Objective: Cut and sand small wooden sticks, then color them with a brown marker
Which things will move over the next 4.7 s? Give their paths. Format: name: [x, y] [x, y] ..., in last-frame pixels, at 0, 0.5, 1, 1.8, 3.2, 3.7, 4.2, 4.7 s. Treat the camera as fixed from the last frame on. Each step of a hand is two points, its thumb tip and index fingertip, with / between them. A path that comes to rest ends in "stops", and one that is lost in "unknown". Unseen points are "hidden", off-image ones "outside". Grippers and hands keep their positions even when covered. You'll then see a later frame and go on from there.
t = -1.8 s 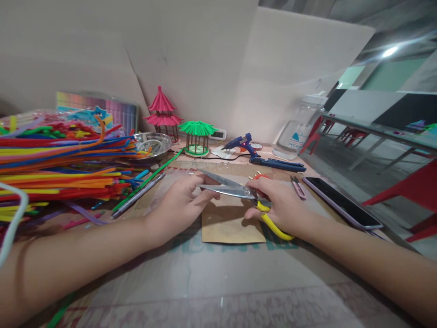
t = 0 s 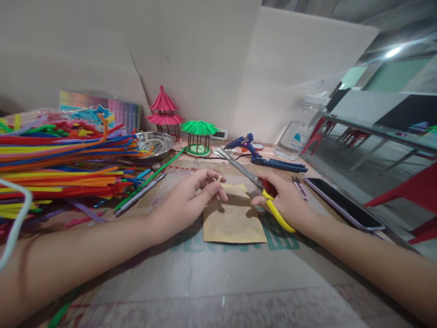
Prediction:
scissors with yellow and red handles: [261, 187] [258, 188] [266, 180] [270, 168] [279, 171] stops
small wooden stick: [219, 179] [219, 180] [218, 183] [227, 199] hidden hidden hidden [250, 197]
left hand: [221, 182]/[222, 186] [225, 185]/[219, 188] [223, 185]/[223, 187] [225, 191]/[227, 196] [228, 224]/[231, 207] [228, 224]/[231, 206] [228, 224]/[231, 207] [229, 228]/[232, 214]
right hand: [248, 198]/[251, 184] [244, 203]/[249, 185] [252, 190]/[256, 171] [275, 174]/[270, 166] [239, 211]/[245, 219] [241, 214]/[248, 224] [239, 203]/[243, 211] [251, 188]/[250, 194]

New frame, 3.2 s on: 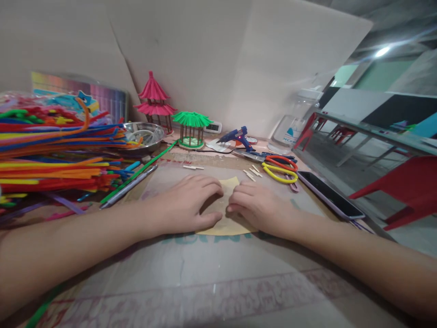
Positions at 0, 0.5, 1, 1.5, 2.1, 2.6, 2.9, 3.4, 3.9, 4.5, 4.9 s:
small wooden stick: hidden hidden hidden [242, 190] [237, 190] [231, 191] [234, 186] [239, 188] [235, 188] [234, 189] [232, 186]
right hand: [231, 204]/[238, 211] [234, 207]/[240, 216] [232, 196]/[236, 204] [243, 180]/[243, 187] [235, 189]/[238, 192] [234, 191]/[237, 197] [239, 183]/[232, 185] [241, 187]/[244, 190] [238, 183]/[237, 189] stops

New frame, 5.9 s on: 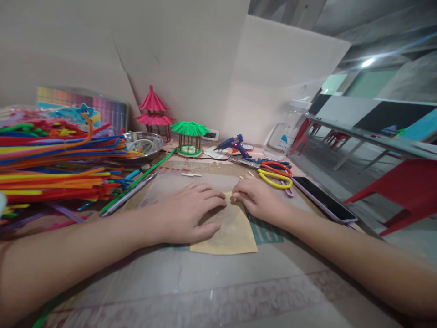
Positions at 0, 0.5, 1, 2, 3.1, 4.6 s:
small wooden stick: [233, 199] [230, 191] [226, 196] [226, 195] [225, 206] [225, 198]
left hand: [218, 227]/[226, 208] [218, 226]/[225, 207] [218, 226]/[225, 208] [218, 226]/[226, 208] [224, 205]/[221, 207] [224, 200]/[220, 202]
right hand: [231, 192]/[231, 198] [231, 192]/[231, 197] [229, 194]/[230, 199] [230, 193]/[230, 199] [223, 212]/[223, 214] [229, 200]/[227, 200]

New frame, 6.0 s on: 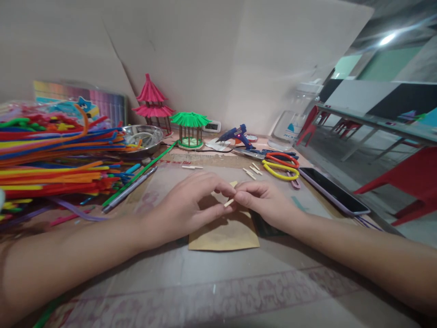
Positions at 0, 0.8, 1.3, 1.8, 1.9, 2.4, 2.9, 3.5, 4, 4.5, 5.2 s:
small wooden stick: [229, 202] [224, 204] [245, 168] [245, 171] stops
small wooden stick: [188, 167] [188, 167] [188, 167] [189, 169] [189, 169] [232, 195] [235, 195] [238, 185] [234, 191] [234, 189] [236, 197]
left hand: [230, 205]/[233, 200] [231, 194]/[225, 204] [206, 168]/[204, 172] [192, 170]/[190, 168] [189, 169]/[186, 168] [227, 191]/[224, 204] [231, 204]/[230, 213] [221, 198]/[222, 200] [222, 205]/[222, 197] [222, 212]/[220, 199] [222, 213]/[221, 199]
right hand: [230, 197]/[231, 213] [224, 207]/[225, 221] [244, 177]/[250, 184] [245, 179]/[248, 184] [245, 178]/[248, 183] [231, 198]/[219, 187] [231, 198]/[229, 202] [234, 185]/[231, 185] [233, 189]/[233, 194] [231, 196]/[234, 203] [233, 197]/[236, 204]

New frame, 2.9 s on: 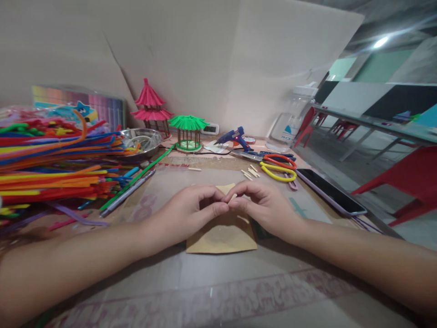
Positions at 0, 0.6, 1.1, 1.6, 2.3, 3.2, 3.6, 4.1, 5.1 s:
small wooden stick: [233, 198] [236, 188] [232, 193] [232, 191] [234, 199] [232, 191] [234, 189] [232, 188] [223, 195]
left hand: [229, 206]/[228, 216] [219, 201]/[220, 203] [220, 207]/[220, 199] [220, 214]/[219, 202] stops
right hand: [229, 201]/[227, 205] [231, 188]/[229, 188] [231, 191]/[231, 196] [230, 198]/[233, 205] [231, 199]/[234, 206] [231, 198]/[234, 204] [232, 194]/[235, 200] [235, 187]/[234, 193] [229, 197]/[223, 199]

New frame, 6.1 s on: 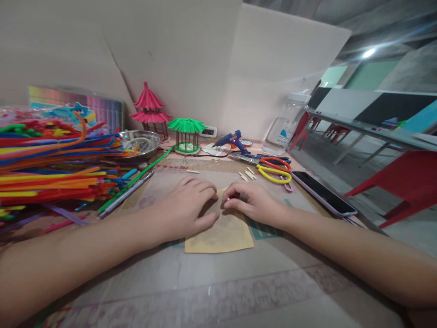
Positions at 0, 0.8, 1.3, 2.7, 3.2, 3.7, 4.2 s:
left hand: [216, 213]/[215, 205] [216, 213]/[215, 205] [216, 213]/[215, 203] [217, 212]/[215, 203] [224, 205]/[219, 208] [224, 203]/[224, 193] [222, 203]/[224, 193]

